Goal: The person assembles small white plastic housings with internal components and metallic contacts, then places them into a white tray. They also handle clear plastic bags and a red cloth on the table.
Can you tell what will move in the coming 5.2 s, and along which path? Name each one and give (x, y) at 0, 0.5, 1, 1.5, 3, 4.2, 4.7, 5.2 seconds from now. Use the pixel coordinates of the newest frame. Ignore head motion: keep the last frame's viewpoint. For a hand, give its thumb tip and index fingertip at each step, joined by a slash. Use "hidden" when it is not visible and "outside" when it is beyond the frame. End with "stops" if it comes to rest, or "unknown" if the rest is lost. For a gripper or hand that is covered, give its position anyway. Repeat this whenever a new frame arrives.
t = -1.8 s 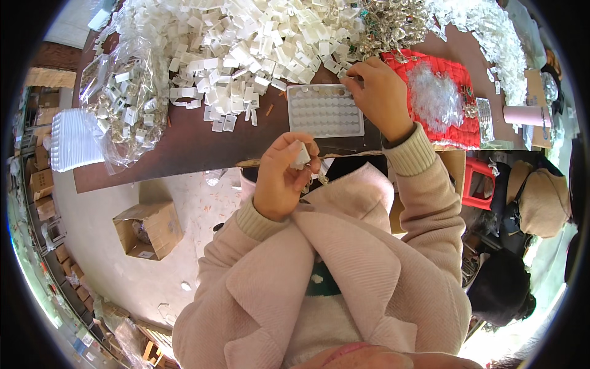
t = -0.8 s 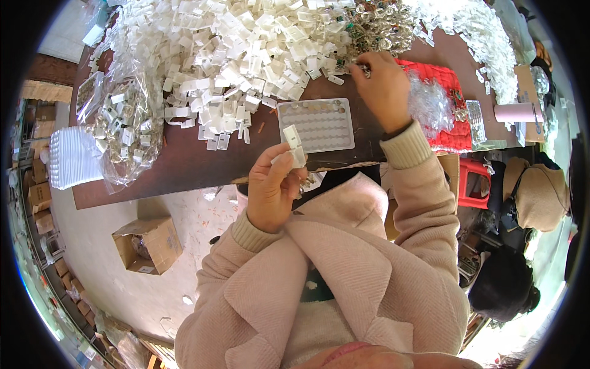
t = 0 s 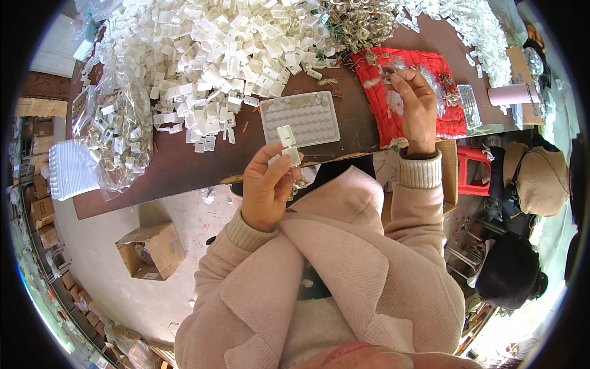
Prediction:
white hinged plastic housing: (289, 146) (286, 147) (277, 146) (276, 154) (259, 151) (266, 143) stops
LED string with green circuit board: (389, 74) (351, 109) (296, 155) (291, 162) (272, 177) (288, 172) stops
left hand: (282, 158)/(286, 143) (283, 159)/(285, 143) (282, 166)/(272, 155) (287, 174)/(272, 160) (261, 171)/(252, 161) (262, 157)/(258, 149) (263, 153)/(261, 143) (266, 158)/(264, 148)
right hand: (390, 77)/(390, 76) (357, 111)/(354, 105) (307, 157)/(302, 147) (300, 163)/(294, 156) (283, 169)/(289, 153) (328, 106)/(329, 97) (323, 104)/(317, 96) (290, 159)/(280, 147)

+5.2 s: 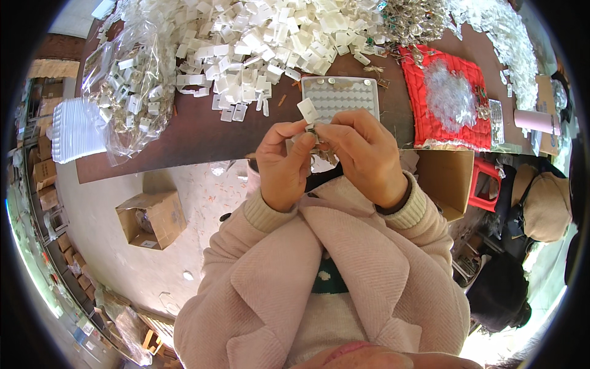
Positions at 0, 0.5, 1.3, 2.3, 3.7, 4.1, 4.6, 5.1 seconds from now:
white hinged plastic housing: (310, 120) (317, 120) (317, 123) (321, 138) (332, 146) (344, 152) (349, 152) (341, 151)
LED string with green circuit board: (323, 152) (327, 157) (330, 158) (324, 174) (331, 176) (342, 181) (347, 178) (342, 177)
left hand: (303, 137)/(301, 126) (308, 134)/(310, 125) (307, 137)/(309, 128) (301, 133)/(311, 129) (319, 143)/(325, 141) (333, 145)/(338, 143) (338, 152)/(342, 140) (328, 148)/(331, 139)
right hand: (330, 142)/(324, 128) (345, 127)/(335, 114) (333, 132)/(333, 125) (328, 152)/(327, 138) (347, 171)/(344, 154) (429, 116)/(430, 106) (373, 147)/(374, 144) (432, 122)/(433, 120)

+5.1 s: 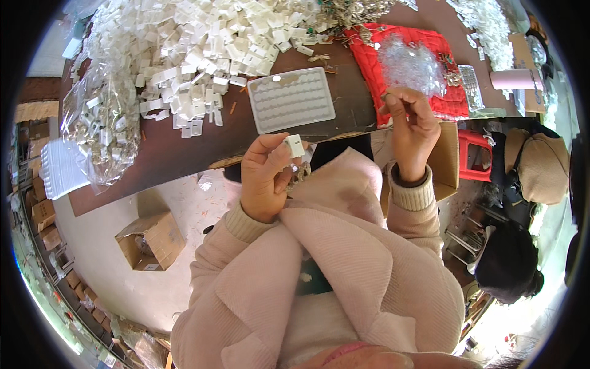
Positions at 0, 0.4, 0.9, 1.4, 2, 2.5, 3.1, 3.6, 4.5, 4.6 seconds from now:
left hand: (280, 145)/(284, 136) (287, 146)/(290, 133) (286, 147)/(289, 134) (288, 143)/(291, 132) (284, 153)/(287, 139) (281, 156)/(284, 141) (288, 152)/(286, 143) (89, 104)/(77, 98) (256, 150)/(247, 133) (262, 150)/(254, 134)
right hand: (389, 98)/(389, 95) (392, 96)/(393, 92) (399, 88)/(401, 82) (390, 94)/(391, 90) (313, 144)/(309, 134) (310, 147)/(303, 139) (311, 145)/(303, 139) (312, 143)/(307, 130) (279, 136)/(278, 118) (282, 136)/(281, 120)

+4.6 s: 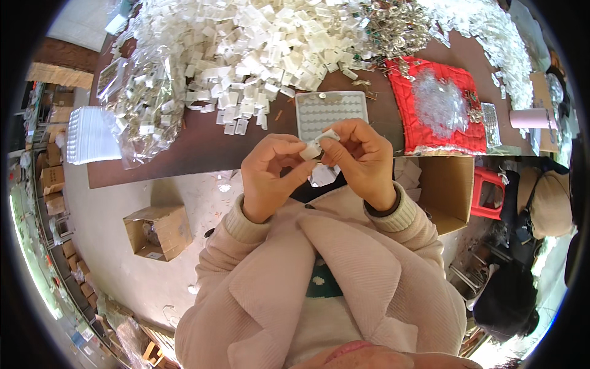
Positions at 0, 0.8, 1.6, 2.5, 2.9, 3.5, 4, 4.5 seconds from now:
white hinged plastic housing: (318, 145) (327, 141) (299, 137) (298, 141) (295, 138) (295, 137) (294, 139) (292, 134)
LED string with green circuit board: (362, 85) (377, 104) (329, 154) (324, 153) (328, 170) (331, 156) (328, 154) (313, 171)
left hand: (303, 158)/(299, 141) (326, 158)/(323, 134) (304, 149)/(297, 136) (308, 159)/(301, 139) (302, 160)/(288, 146) (300, 156)/(286, 146) (296, 156)/(283, 146) (291, 152)/(281, 142)
right hand: (324, 147)/(325, 133) (381, 122)/(387, 110) (338, 155)/(340, 136) (327, 150)/(325, 143) (317, 165)/(315, 151) (320, 156)/(327, 142) (317, 154)/(325, 135) (309, 167)/(308, 149)

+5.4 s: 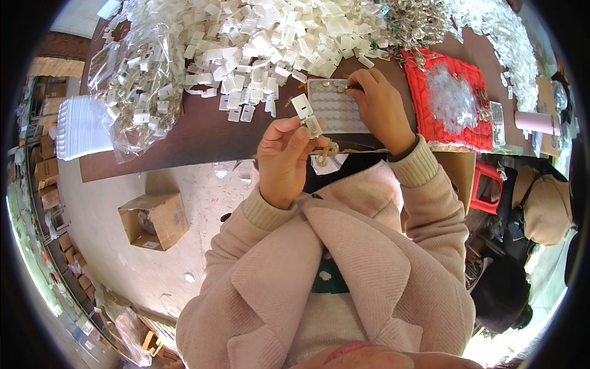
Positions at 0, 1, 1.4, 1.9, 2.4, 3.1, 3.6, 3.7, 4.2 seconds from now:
white hinged plastic housing: (307, 115) (323, 124) (311, 116) (311, 117) (317, 126) (324, 133) (319, 141) (320, 140) (337, 149)
LED string with green circuit board: (325, 152) (326, 166) (323, 159) (323, 157) (323, 169) (315, 179) (322, 176) (320, 176) (345, 175)
left hand: (298, 132)/(297, 120) (313, 140)/(312, 127) (302, 129)/(304, 120) (301, 129)/(303, 121) (304, 138)/(308, 128) (305, 143)/(314, 135) (301, 137)/(320, 125) (296, 135)/(317, 125) (317, 141)/(329, 141)
right hand: (350, 91)/(348, 82) (338, 134)/(332, 127) (345, 105)/(341, 99) (344, 97)/(342, 89) (332, 143)/(327, 129) (334, 134)/(332, 115) (327, 156)/(326, 144) (327, 153)/(325, 144) (369, 154)/(369, 140)

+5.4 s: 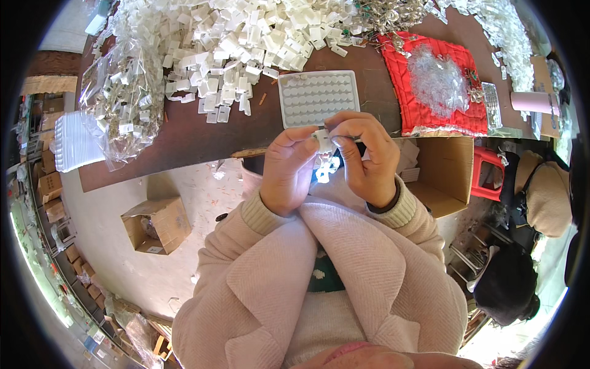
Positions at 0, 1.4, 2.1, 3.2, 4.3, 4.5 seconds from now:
white hinged plastic housing: (324, 141) (308, 146) hidden hidden (271, 144) (268, 147)
white hinged plastic housing: hidden (338, 132) (323, 132) (300, 112) (279, 125) (277, 122)
LED string with green circuit board: (324, 168) (312, 168) (307, 174) (308, 163) hidden hidden
LED string with green circuit board: hidden hidden (385, 46) (328, 126) (297, 137) (292, 133)
left hand: (308, 143)/(315, 127) (309, 126)/(326, 129) (307, 134)/(325, 130) (293, 126)/(302, 110) (293, 141)/(277, 131) (289, 139)/(273, 130)
right hand: (340, 135)/(338, 132) (367, 124)/(362, 119) (390, 50)/(391, 43) (336, 134)/(335, 116) (311, 146)/(303, 132) (306, 146)/(300, 130)

